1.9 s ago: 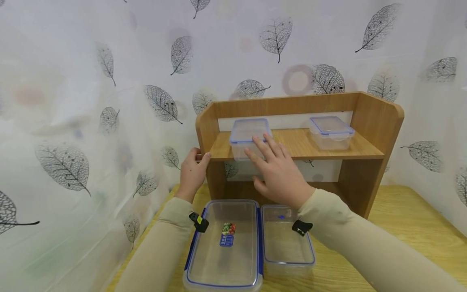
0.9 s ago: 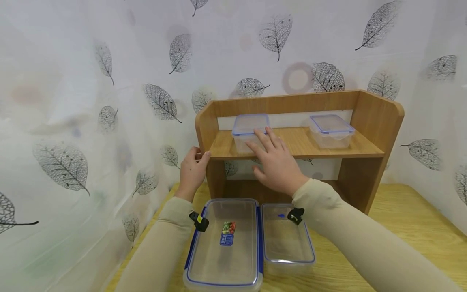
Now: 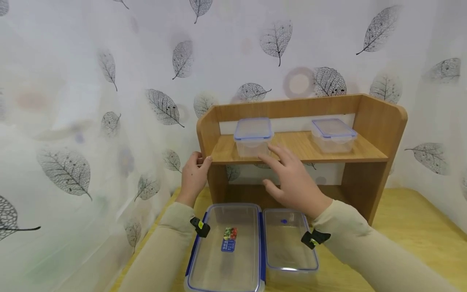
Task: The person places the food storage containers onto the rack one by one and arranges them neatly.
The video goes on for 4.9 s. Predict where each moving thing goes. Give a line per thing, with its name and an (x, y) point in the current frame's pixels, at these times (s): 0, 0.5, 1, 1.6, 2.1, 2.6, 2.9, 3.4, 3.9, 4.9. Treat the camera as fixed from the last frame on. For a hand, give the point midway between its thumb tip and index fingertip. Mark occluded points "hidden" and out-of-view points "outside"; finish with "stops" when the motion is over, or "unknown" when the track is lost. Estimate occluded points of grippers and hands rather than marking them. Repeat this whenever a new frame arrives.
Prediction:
medium clear container with blue-rimmed lid: (290, 244) (290, 244) (290, 244) (290, 244) (290, 244) (291, 243) (292, 243) (294, 243) (297, 241) (313, 230)
right hand: (261, 168) (281, 188) (301, 204) (312, 230) (310, 239) (309, 240) (310, 240) (312, 239) (316, 236) (331, 226)

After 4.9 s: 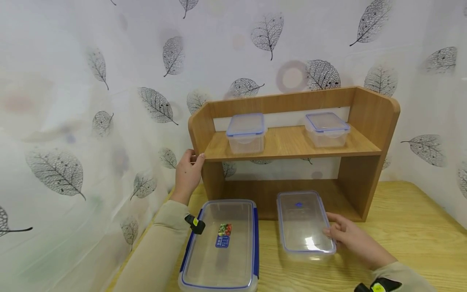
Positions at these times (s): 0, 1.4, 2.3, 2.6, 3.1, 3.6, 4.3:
medium clear container with blue-rimmed lid: (305, 225) (310, 224) (308, 223) (311, 220) (316, 215) (319, 209) (324, 204)
right hand: (324, 221) (324, 212) (305, 247) (311, 241) (314, 235) (316, 228) (322, 220)

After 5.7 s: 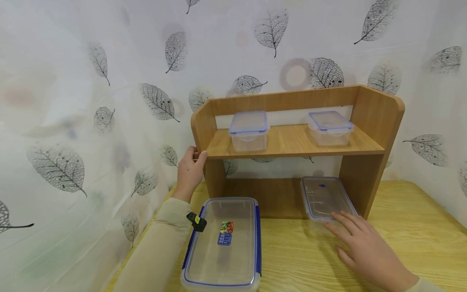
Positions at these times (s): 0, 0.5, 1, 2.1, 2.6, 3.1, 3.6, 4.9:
medium clear container with blue-rimmed lid: (328, 203) (329, 202) (329, 201) (329, 194) (328, 191) stops
right hand: (327, 234) (329, 236) (330, 234) (329, 222) (328, 218) (328, 216) (328, 217) (277, 229)

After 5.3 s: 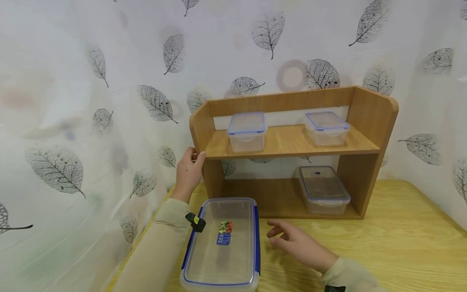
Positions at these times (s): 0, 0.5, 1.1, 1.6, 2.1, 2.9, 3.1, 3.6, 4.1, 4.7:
large clear container with blue clips and label: (223, 243) (223, 243) (223, 244) (222, 244) (226, 243) (240, 230) stops
right hand: (268, 229) (261, 227) (255, 230) (253, 231) (256, 229) (269, 219) (270, 218) (270, 215) (255, 241) (241, 291)

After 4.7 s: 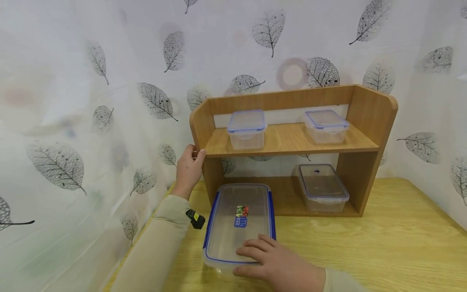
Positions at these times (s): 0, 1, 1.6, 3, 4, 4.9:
large clear container with blue clips and label: (240, 226) (241, 219) (243, 214) (245, 205) (245, 199) (247, 191)
right hand: (240, 287) (242, 265) (244, 256) (246, 242) (246, 233) (249, 220)

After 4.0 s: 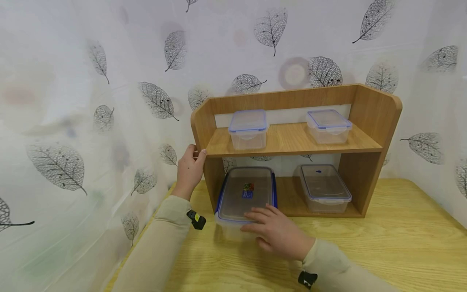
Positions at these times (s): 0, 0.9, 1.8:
large clear container with blue clips and label: (247, 200) (248, 192) (248, 189)
right hand: (248, 234) (251, 220) (250, 216)

